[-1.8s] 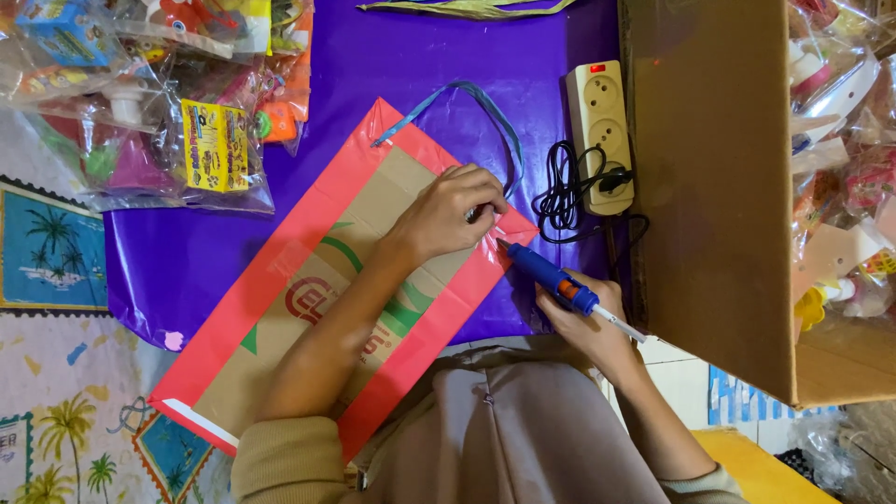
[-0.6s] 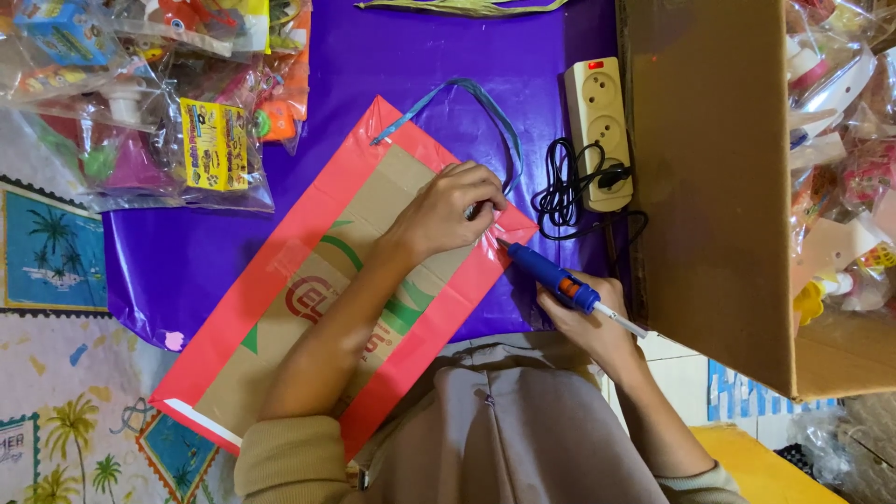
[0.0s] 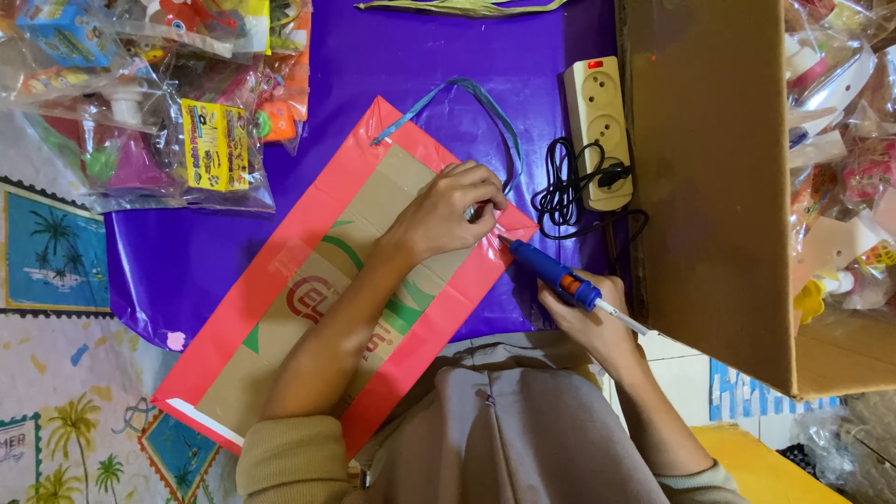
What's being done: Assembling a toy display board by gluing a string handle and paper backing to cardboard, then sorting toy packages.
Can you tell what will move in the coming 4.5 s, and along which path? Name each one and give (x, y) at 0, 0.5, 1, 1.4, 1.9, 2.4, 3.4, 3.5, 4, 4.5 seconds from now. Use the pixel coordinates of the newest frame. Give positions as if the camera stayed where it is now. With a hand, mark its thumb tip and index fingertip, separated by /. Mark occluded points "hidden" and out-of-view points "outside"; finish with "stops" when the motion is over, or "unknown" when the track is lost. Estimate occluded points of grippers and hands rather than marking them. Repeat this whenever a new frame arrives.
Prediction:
blue hot glue gun: (556, 276) (555, 276) (555, 278) (553, 278) (556, 275) (556, 272) (543, 264) (546, 267) (584, 253) (575, 258)
left hand: (491, 207)/(497, 212) (493, 209)/(503, 201) (499, 209)/(489, 204) (499, 209)/(498, 196) (502, 211)/(501, 204) (501, 211)/(503, 196) (491, 203)/(478, 206) (493, 203)/(478, 207) (500, 213)/(488, 217) (498, 219)/(490, 221)
right hand: (539, 285)/(561, 308) (540, 284)/(562, 310) (538, 286)/(564, 315) (535, 286)/(564, 313) (538, 286)/(566, 312) (541, 280)/(567, 310) (544, 295)/(562, 296) (550, 300)/(564, 286) (570, 274)/(582, 277) (558, 281)/(586, 292)

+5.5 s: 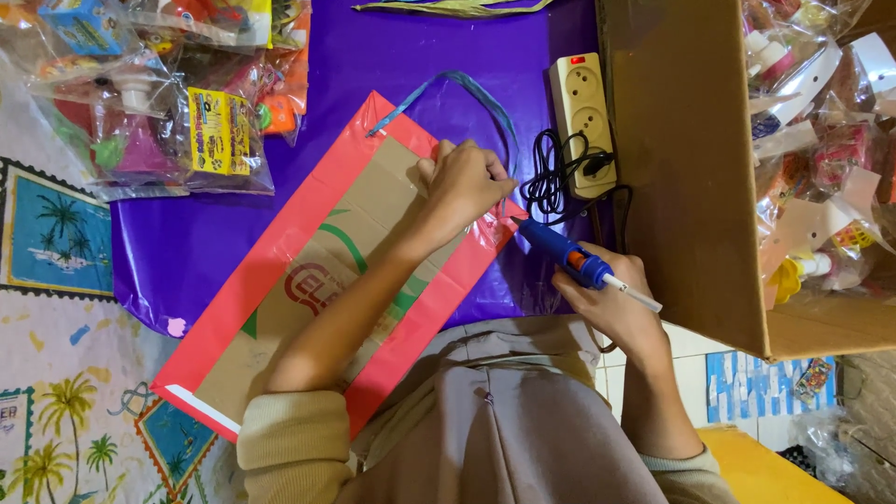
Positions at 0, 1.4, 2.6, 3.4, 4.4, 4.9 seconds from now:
blue hot glue gun: (566, 252) (543, 256) stops
left hand: (511, 190)/(502, 190) (494, 205)/(493, 210) stops
right hand: (551, 270)/(574, 287) (532, 276)/(551, 286) stops

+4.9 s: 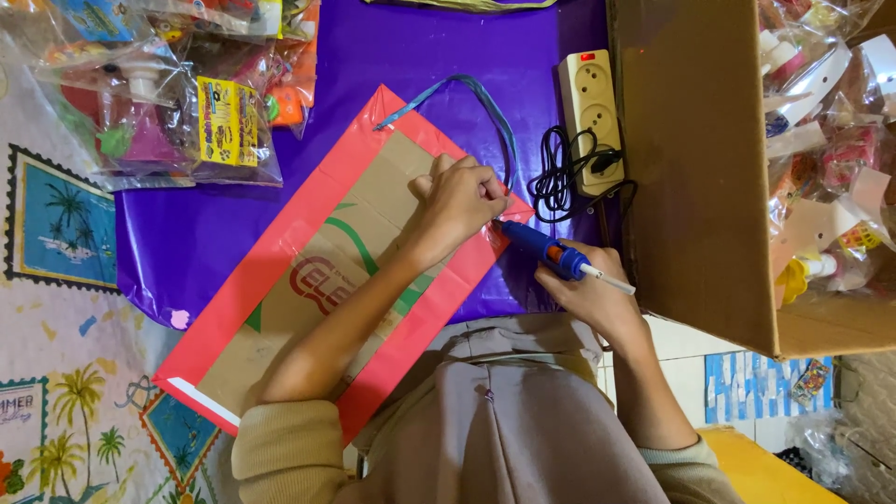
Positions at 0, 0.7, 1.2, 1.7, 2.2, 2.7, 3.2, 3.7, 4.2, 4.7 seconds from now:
left hand: (503, 207)/(497, 207) (503, 208)/(496, 208) (504, 209)/(497, 209) (504, 208)/(496, 206) (501, 210)/(494, 210) (498, 205)/(494, 188) (494, 232)/(442, 159) stops

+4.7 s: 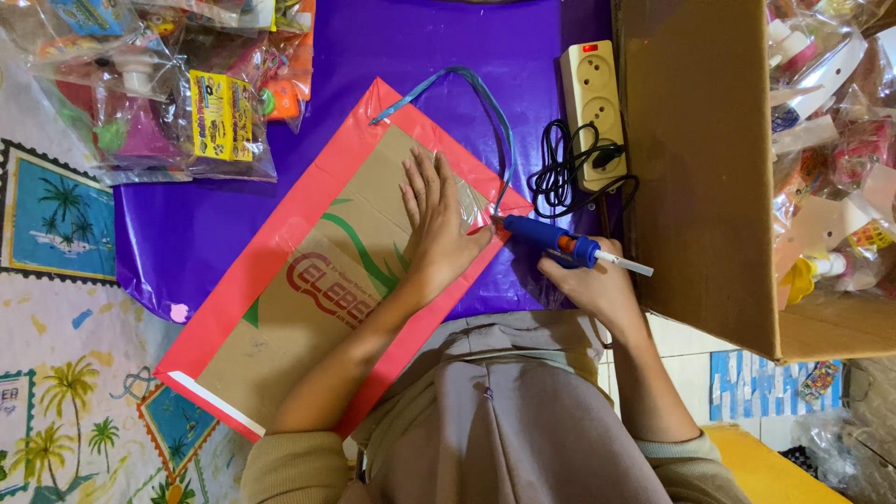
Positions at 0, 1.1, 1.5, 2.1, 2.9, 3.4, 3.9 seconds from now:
right hand: (538, 260)/(564, 280) (540, 259)/(569, 278) (538, 260)/(569, 279) (541, 259)/(571, 279) (540, 264)/(562, 270) (536, 259)/(565, 262) (536, 259)/(564, 263)

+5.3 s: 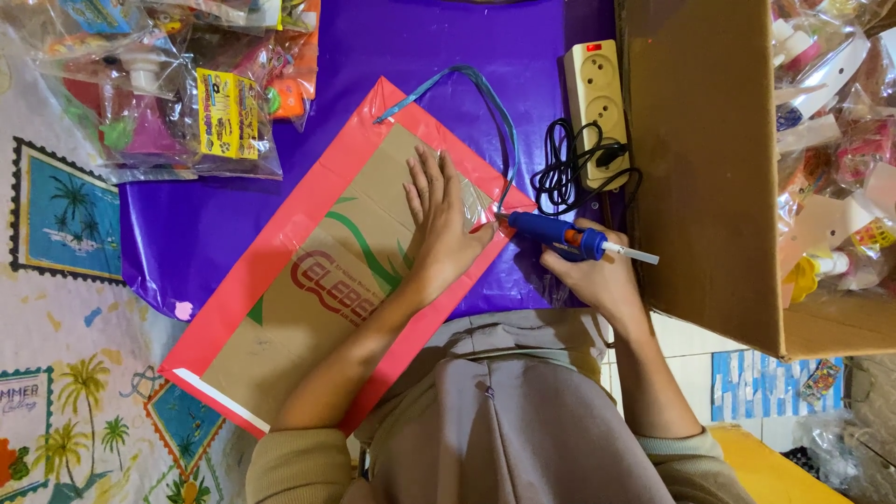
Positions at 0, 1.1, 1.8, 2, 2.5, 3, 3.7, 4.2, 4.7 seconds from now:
blue hot glue gun: (560, 234) (560, 234) (561, 233) (561, 233) (564, 236) (552, 231) (549, 226) (554, 233) (544, 243)

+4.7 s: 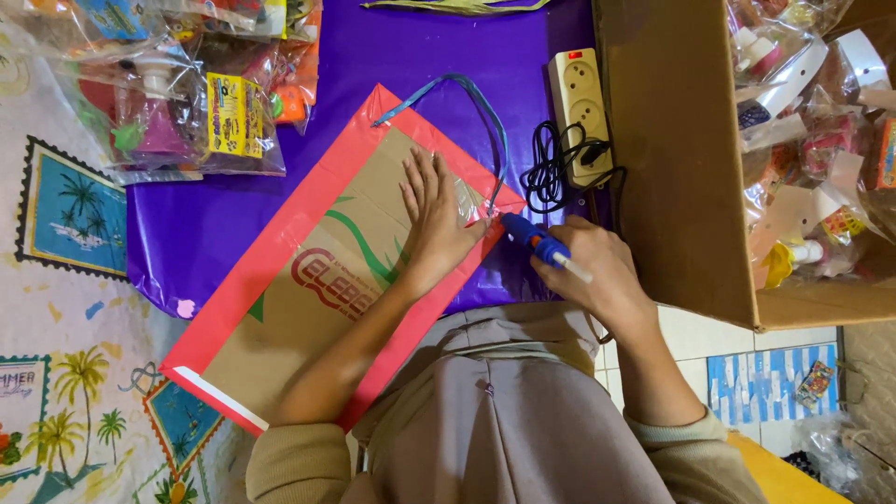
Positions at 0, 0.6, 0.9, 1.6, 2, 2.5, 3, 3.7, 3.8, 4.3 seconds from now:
red-edged cardboard board: (343, 258) (343, 258) (343, 258) (345, 262) (341, 263) (348, 268) (290, 238) (272, 239) (277, 205) (371, 288)
blue hot glue gun: (536, 241) (577, 243) (555, 264) (530, 274) (556, 265) (568, 253) (535, 239) (539, 242) (543, 248) (589, 291)
blue string handle: (470, 87) (470, 87) (470, 87) (470, 87) (470, 87) (479, 72) outside (464, 19) (478, 25) (523, 45)
left hand: (489, 224)/(438, 156) (463, 212)/(447, 160) (451, 256)/(456, 255) (474, 303)/(455, 262) (420, 311)/(434, 258) (418, 334)/(418, 282) (277, 390)/(263, 296) (177, 361)/(181, 279) (222, 400)/(192, 301) (435, 383)/(436, 341)
right hand: (538, 266)/(549, 247) (554, 250)/(570, 262) (543, 282)/(554, 261) (555, 299)/(536, 259) (578, 305)/(566, 265) (568, 285)/(580, 253) (561, 271)/(558, 230) (572, 276)/(569, 223) (557, 275)/(564, 229) (502, 302)/(492, 261)

